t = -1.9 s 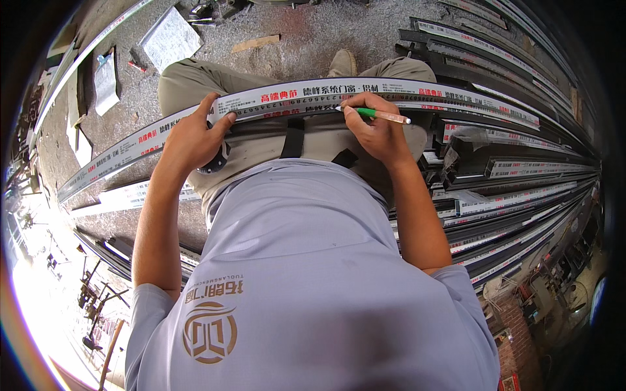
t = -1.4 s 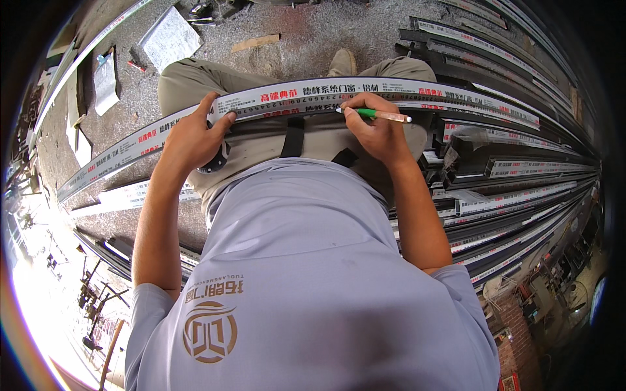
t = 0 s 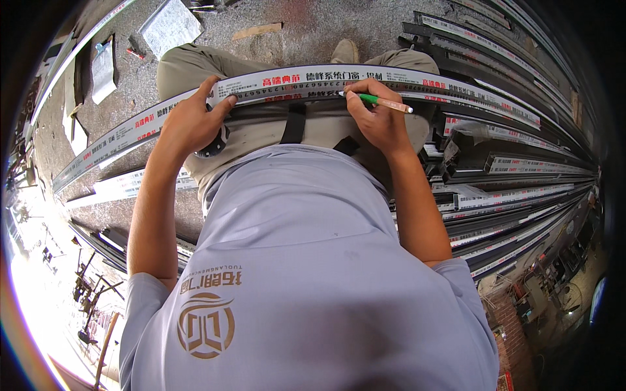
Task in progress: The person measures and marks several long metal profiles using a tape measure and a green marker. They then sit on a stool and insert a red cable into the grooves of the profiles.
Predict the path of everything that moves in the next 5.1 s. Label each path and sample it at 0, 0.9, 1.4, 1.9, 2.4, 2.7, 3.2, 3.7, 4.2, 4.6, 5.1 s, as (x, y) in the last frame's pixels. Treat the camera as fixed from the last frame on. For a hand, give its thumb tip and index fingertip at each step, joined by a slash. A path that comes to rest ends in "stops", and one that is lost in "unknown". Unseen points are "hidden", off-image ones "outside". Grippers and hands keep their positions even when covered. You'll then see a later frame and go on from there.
green marker pen: (377, 101) (379, 99) (381, 101) (426, 84) (442, 62) (463, 72) (425, 50) (433, 74) (447, 80) (407, 52) (416, 36)
tape measure: (213, 144) (212, 139) (212, 139) (211, 138) (206, 134) (209, 135) (195, 151) (187, 164) (183, 135) (160, 108) (169, 66)
long metal profile with printed film: (266, 83) (267, 84) (267, 83) (269, 83) (271, 81) (267, 84) (267, 84) (200, 94) (182, 97) (138, 80) (146, 52)
left hand: (232, 99)/(214, 78) (231, 95)/(213, 77) (231, 95)/(214, 77) (233, 96)/(214, 77) (241, 109)/(247, 103) (245, 100)/(246, 115) (206, 113)/(219, 125) (183, 135)/(201, 140) (165, 114)/(181, 110) (136, 99)/(154, 89) (148, 57)/(157, 53)
right hand: (350, 95)/(350, 94) (352, 94)/(352, 90) (356, 94)/(356, 91) (413, 63)/(404, 51) (419, 42)/(425, 28) (436, 36)/(452, 22) (398, 34)/(401, 19) (418, 99)/(421, 61) (436, 98)/(439, 63) (384, 74)/(394, 36) (392, 60)/(407, 14)

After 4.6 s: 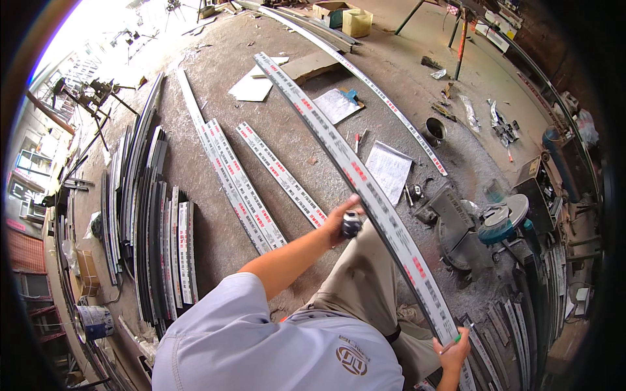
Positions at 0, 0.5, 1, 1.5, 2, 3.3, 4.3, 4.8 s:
green marker pen: (454, 341) (465, 338) (475, 312) (456, 280) (450, 310) (450, 334) (383, 262) (434, 274)
tape measure: (351, 224) (375, 209) (349, 211) (260, 267) (259, 277) (259, 282) (346, 281) (327, 258)
long metal profile with printed film: (370, 194) (386, 189) (412, 220) (395, 205) (412, 194) stops
long metal profile with printed film: (221, 176) (221, 176) (221, 176) (221, 176) (229, 177) (221, 185) (267, 169) (352, 214)
left hand: (356, 198)/(362, 210) (381, 187)/(382, 192) (361, 190)/(362, 193) (281, 260)/(268, 257) (272, 271)/(264, 267) (259, 265)/(257, 273) (370, 260)/(372, 254) (349, 225)/(353, 234)
right hand: (435, 342)/(457, 331) (445, 339)/(472, 327) (460, 310)/(479, 305) (451, 283)/(458, 280) (451, 306)/(453, 308) (448, 329)/(452, 331) (368, 274)/(385, 251) (421, 280)/(424, 280)

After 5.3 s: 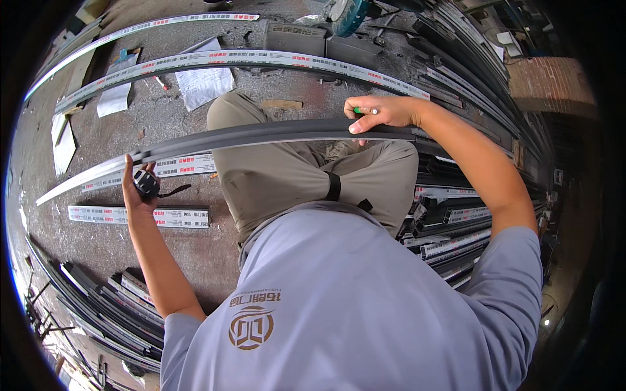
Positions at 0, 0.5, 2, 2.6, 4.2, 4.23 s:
green marker pen: (363, 110) (427, 127) (319, 158) (316, 169) (474, 157) (469, 156)
tape measure: (146, 184) (193, 171) (217, 204) (256, 207) (249, 177) (250, 179)
long metal profile with printed film: (230, 138) (180, 155) (311, 146) (344, 148) (359, 144) (351, 144)
left hand: (127, 155)/(145, 161) (180, 143)/(192, 148) (233, 174)/(227, 172) (279, 208)/(280, 171) (279, 157)/(262, 167) (280, 159)/(263, 168)
right hand: (351, 134)/(357, 125) (418, 143)/(423, 122) (303, 166)/(317, 144) (294, 189)/(309, 170) (460, 144)/(471, 144) (452, 143)/(464, 139)

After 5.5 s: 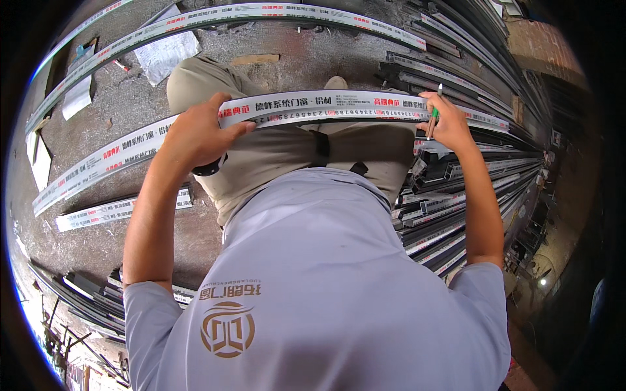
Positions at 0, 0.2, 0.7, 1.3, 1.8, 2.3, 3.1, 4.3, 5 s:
green marker pen: (434, 112) (428, 117) (400, 130) (351, 120) (353, 118) (354, 119) (355, 119) (355, 128) (350, 125)
tape measure: (208, 166) (216, 168) (216, 172) (207, 163) (203, 160) (203, 158) (204, 159) (220, 172) (220, 171)
long metal profile with printed film: (264, 109) (265, 110) (265, 113) (289, 108) (290, 108) (291, 107) (291, 105) (260, 109) (259, 109)
right hand: (420, 128)/(435, 111) (415, 131)/(429, 116) (402, 116)/(376, 104) (336, 112)/(346, 105) (334, 113)/(348, 105) (335, 112)/(350, 106) (339, 112)/(352, 105) (331, 126)/(332, 121) (325, 124)/(327, 120)

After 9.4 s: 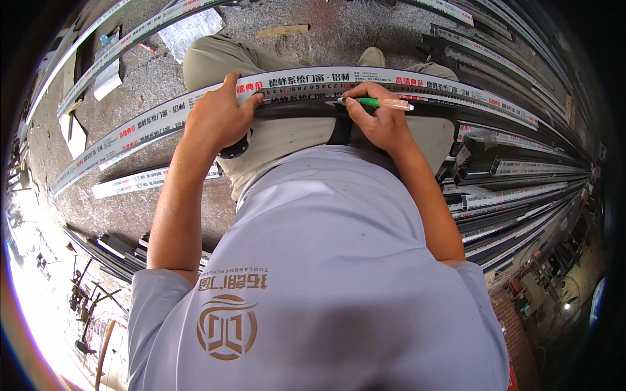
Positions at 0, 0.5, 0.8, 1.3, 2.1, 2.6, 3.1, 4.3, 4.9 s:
green marker pen: (377, 103) (374, 104) (384, 100) (378, 103) (406, 102) (464, 116) (456, 129) (396, 21) (465, 33)
tape measure: (234, 147) (235, 146) (234, 144) (232, 138) (231, 137) (254, 160) (228, 182) (190, 75) (179, 50)
long metal profile with printed film: (279, 84) (278, 84) (278, 84) (280, 84) (274, 85) (268, 86) (245, 89) (156, 36) (164, 27)
left hand: (258, 95)/(234, 78) (259, 95)/(234, 78) (259, 93)/(234, 79) (258, 88)/(232, 86) (259, 93)/(235, 81) (306, 137)/(306, 126) (266, 149)/(262, 158) (151, 51)/(169, 40) (153, 39)/(167, 38)
right hand: (349, 101)/(348, 97) (347, 104)/(349, 99) (353, 97)/(354, 94) (350, 97)/(351, 93) (382, 85)/(376, 74) (448, 86)/(450, 64) (437, 98)/(449, 84) (357, 37)/(386, 4) (426, 39)/(457, 12)

